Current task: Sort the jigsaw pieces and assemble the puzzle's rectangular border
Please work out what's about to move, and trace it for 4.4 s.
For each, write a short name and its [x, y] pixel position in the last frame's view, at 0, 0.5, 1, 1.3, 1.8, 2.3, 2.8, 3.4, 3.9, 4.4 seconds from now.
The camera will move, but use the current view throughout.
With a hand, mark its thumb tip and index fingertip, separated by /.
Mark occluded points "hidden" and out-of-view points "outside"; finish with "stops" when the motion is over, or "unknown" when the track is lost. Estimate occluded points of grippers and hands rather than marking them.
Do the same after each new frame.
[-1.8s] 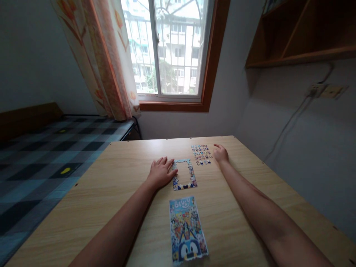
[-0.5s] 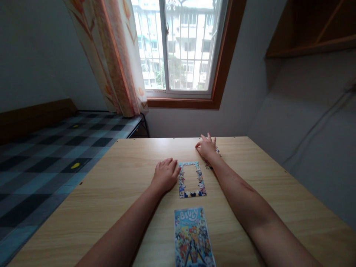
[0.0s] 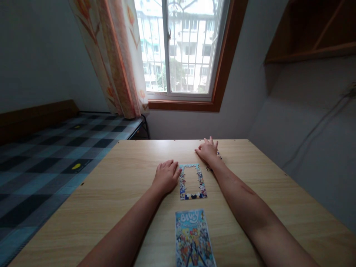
small light blue jigsaw piece: [196, 151] [196, 152] [197, 155] [195, 164] [195, 165] stops
left hand: [180, 169]/[178, 164] [180, 169]/[178, 164] [183, 174]/[181, 164] stops
right hand: [196, 149]/[199, 150] [196, 151]/[196, 151] [196, 155]/[196, 154] [197, 166]/[194, 163] stops

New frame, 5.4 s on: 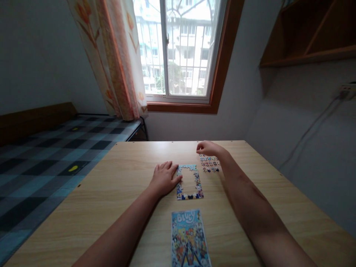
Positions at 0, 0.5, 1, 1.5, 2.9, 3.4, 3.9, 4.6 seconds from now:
small light blue jigsaw piece: hidden [203, 151] [202, 150] [198, 152] [191, 156] [191, 158] [191, 158] [187, 168]
right hand: [198, 153]/[197, 153] [211, 143]/[207, 141] [202, 149]/[200, 149] [198, 150]/[197, 151] [194, 155]/[191, 152] [193, 157]/[191, 157] [193, 159]/[192, 159] [190, 169]/[188, 168]

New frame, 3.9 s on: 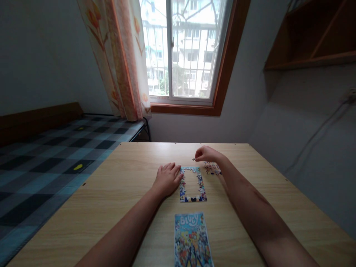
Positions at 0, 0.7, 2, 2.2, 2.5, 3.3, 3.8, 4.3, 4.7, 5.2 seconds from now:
small light blue jigsaw piece: [194, 159] [190, 169] stops
right hand: [196, 161]/[195, 161] [193, 171]/[191, 169] [193, 169]/[194, 168] [193, 170]/[194, 168] [192, 160]/[194, 160] [237, 152]/[235, 148] [230, 159]/[228, 154] [231, 159]/[228, 155] [231, 158]/[228, 155] [231, 153]/[231, 150]

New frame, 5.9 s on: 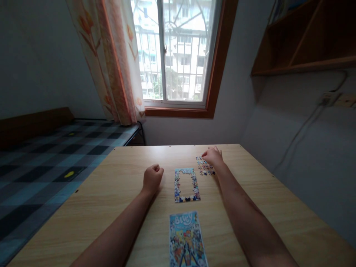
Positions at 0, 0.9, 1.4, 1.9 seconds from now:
right hand: [204, 158]/[201, 157] [204, 165]/[202, 164] [205, 165]/[202, 163] [200, 157]/[203, 157]

